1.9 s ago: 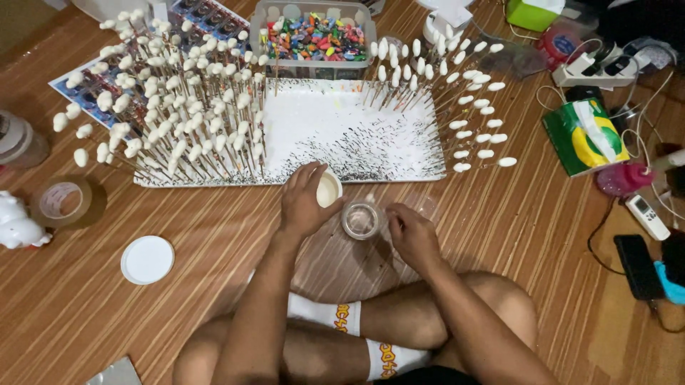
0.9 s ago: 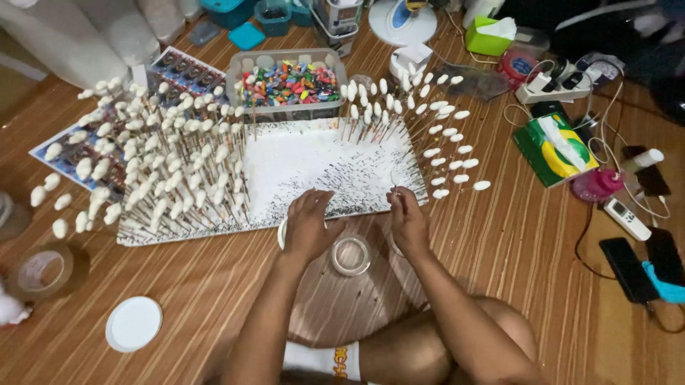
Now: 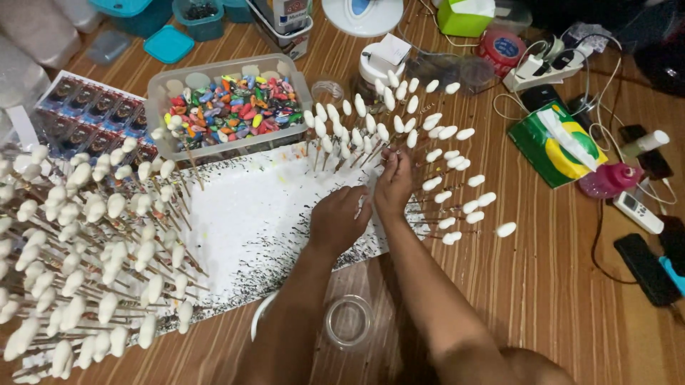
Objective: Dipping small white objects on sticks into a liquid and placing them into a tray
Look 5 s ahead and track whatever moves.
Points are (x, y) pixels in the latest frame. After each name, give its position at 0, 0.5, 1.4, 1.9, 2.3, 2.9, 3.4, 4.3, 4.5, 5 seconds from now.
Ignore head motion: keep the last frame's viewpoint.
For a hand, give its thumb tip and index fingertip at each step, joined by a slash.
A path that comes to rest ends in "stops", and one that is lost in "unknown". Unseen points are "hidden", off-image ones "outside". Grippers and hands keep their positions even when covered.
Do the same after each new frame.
stick with white oval tip: (189, 154) (189, 154) (189, 154) (189, 154) (189, 154) (189, 154) (189, 154) (169, 156) (169, 159) (187, 161)
left hand: (368, 197)/(365, 191) (367, 197)/(364, 189) (370, 198)/(368, 190) (369, 198)/(367, 189) (369, 199)/(367, 189) (363, 195)/(364, 188) (312, 231)/(311, 222) (250, 288)/(256, 284) (243, 293)/(249, 286) (232, 291)/(240, 280)
right hand: (395, 154)/(391, 147) (390, 156)/(391, 150) (384, 160)/(381, 155) (383, 159)/(379, 156) (381, 159)/(378, 155) (376, 175)/(385, 159) (350, 228)/(351, 215) (195, 195)/(195, 185) (188, 193)/(185, 184) (192, 188)/(190, 183)

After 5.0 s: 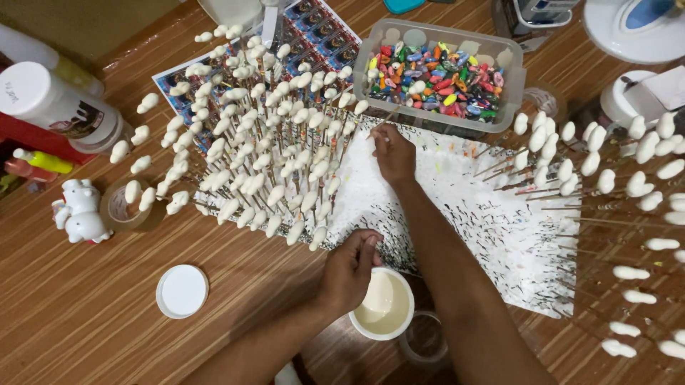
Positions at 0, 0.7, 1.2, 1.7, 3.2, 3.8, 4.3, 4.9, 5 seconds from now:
white cup of cream-colored liquid: (381, 304) (381, 304) (381, 304) (381, 304) (392, 306) (394, 307) stops
stick with white oval tip: (394, 111) (412, 232) (424, 352) outside (422, 357) (424, 348) (426, 342) (427, 355) (428, 360)
left hand: (374, 244)/(381, 239) (383, 250)/(388, 244) (411, 289)/(420, 275) (419, 285)/(437, 273) (385, 346)/(388, 270) (385, 348)/(389, 269) (386, 351)/(390, 271) (400, 336)/(399, 296) (401, 325)/(403, 304)
right hand: (375, 137)/(374, 132) (420, 265)/(420, 256) (455, 355)/(452, 339) outside/(480, 384) (412, 321)/(413, 321) (421, 315)/(417, 321) (427, 310)/(425, 321) (428, 320)/(420, 323) (436, 329)/(426, 331)

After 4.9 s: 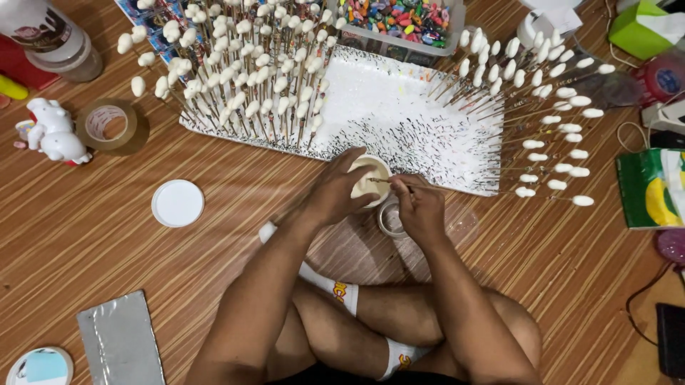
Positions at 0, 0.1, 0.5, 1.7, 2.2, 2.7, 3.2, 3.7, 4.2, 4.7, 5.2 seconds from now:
stick with white oval tip: (399, 183) (400, 184) (397, 211) (395, 203) (393, 200) (398, 197) (395, 199) (399, 195) (403, 200) (406, 195) (443, 201)
left hand: (374, 201)/(372, 171) (375, 192)/(376, 176) (385, 188)/(381, 180) (380, 206)/(363, 151) (380, 204)/(363, 148) (380, 203)/(364, 147) (380, 204)/(364, 148) (382, 201)/(365, 145) (380, 207)/(364, 143) (384, 206)/(364, 140) (390, 197)/(374, 142)
right hand: (395, 181)/(390, 187) (402, 186)/(395, 190) (409, 215)/(398, 215) (399, 208)/(392, 190) (398, 210)/(391, 190) (403, 207)/(396, 187) (399, 207)/(393, 187) (405, 205)/(398, 185) (404, 202)/(402, 187) (407, 198)/(404, 188) (431, 201)/(437, 188)

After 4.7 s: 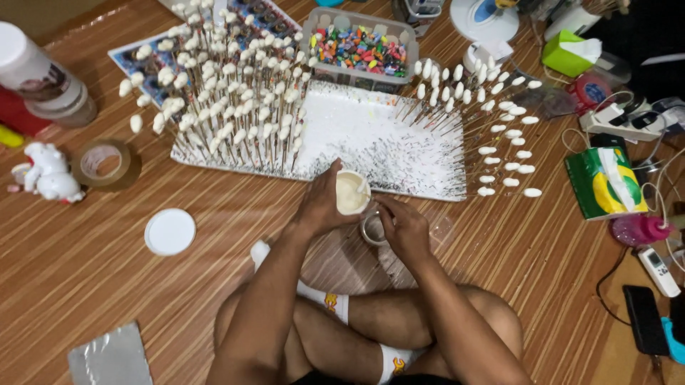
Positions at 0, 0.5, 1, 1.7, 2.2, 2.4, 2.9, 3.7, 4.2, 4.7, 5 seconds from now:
white cup of cream-colored liquid: (351, 192) (353, 191) (354, 192) (356, 192) (357, 192) (356, 192) (357, 192) (361, 194) (361, 195) (336, 196) (334, 202)
stick with white oval tip: (380, 206) (413, 208) (409, 227) (407, 230) (409, 230) (409, 231) (419, 239) (424, 242) (424, 242) (449, 169) (444, 134)
left hand: (362, 219)/(338, 161) (366, 210)/(347, 161) (365, 208)/(354, 172) (368, 208)/(354, 174) (368, 208)/(354, 174) (368, 208)/(354, 174) (369, 207)/(356, 174) (368, 207)/(358, 176) (368, 209)/(357, 176) (379, 201)/(372, 165) (382, 192)/(377, 163)
right hand: (382, 209)/(378, 200) (403, 209)/(407, 197) (394, 228)/(393, 222) (390, 230)/(392, 231) (391, 230)/(395, 231) (393, 231)/(393, 231) (408, 235)/(407, 228) (412, 237)/(409, 229) (409, 234)/(409, 227) (438, 168)/(442, 167) (437, 130)/(439, 130)

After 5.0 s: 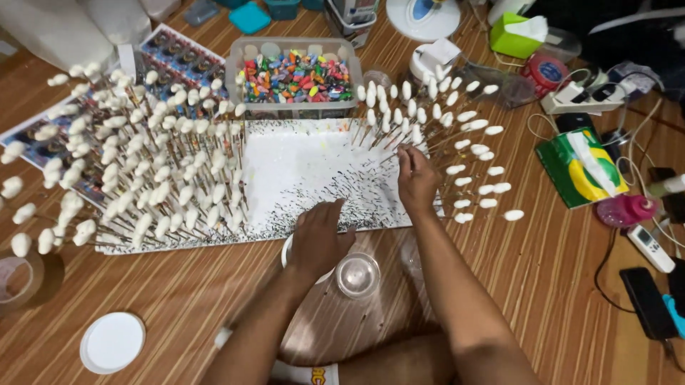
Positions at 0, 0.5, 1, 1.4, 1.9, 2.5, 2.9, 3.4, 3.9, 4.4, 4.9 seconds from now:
white cup of cream-colored liquid: (300, 258) (300, 258) (300, 258) (300, 258) (316, 252) (306, 257) (311, 254) (310, 253) (302, 259) (309, 259) (312, 255)
stick with white oval tip: (408, 153) (401, 136) (398, 136) (398, 137) hidden hidden hidden hidden hidden hidden hidden
stick with white oval tip: hidden hidden hidden hidden hidden hidden (247, 197) (277, 177) (320, 224) (344, 236) (336, 250)
left hand: (354, 232)/(342, 201) (354, 226)/(344, 204) (354, 225)/(346, 205) (355, 227)/(346, 205) (308, 245)/(304, 223) (284, 250)/(283, 241) (290, 247)/(289, 237) (288, 246)/(288, 234) (290, 229)/(286, 214) (314, 258)/(306, 225) (320, 293)/(299, 224)
right hand: (399, 150)/(401, 150) (399, 136)/(399, 132) (395, 138)/(396, 135) (394, 139)/(395, 136) (385, 152)/(386, 147) (267, 211)/(264, 200) (253, 201)/(247, 197) (284, 189)/(277, 185) (352, 234)/(345, 229) (353, 238)/(346, 233) (329, 252)/(332, 251)

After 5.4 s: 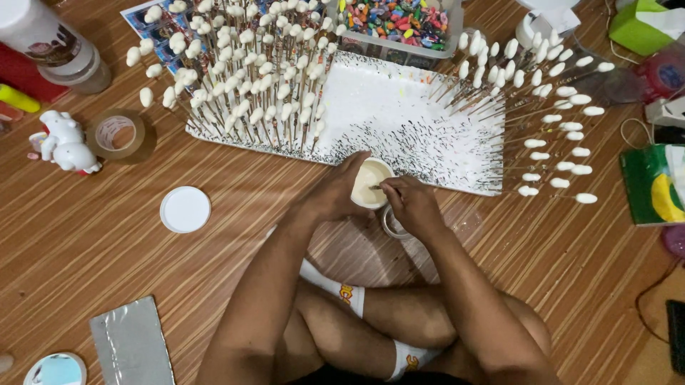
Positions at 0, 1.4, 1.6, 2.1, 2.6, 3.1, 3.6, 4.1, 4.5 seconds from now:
stick with white oval tip: (392, 188) (394, 207) (397, 197) (393, 198) (394, 196) (397, 193) (397, 191) (397, 193) (404, 196)
left hand: (367, 221)/(366, 156) (386, 194)/(380, 186) (385, 197)/(382, 188) (379, 213)/(368, 150) stops
right hand: (385, 187)/(386, 191) (396, 214)/(395, 206) (399, 206)/(394, 189) (397, 204)/(389, 191) (398, 207)/(391, 192) (404, 201)/(398, 186) (403, 200)/(395, 185) (401, 204)/(395, 187) (407, 202)/(406, 193)

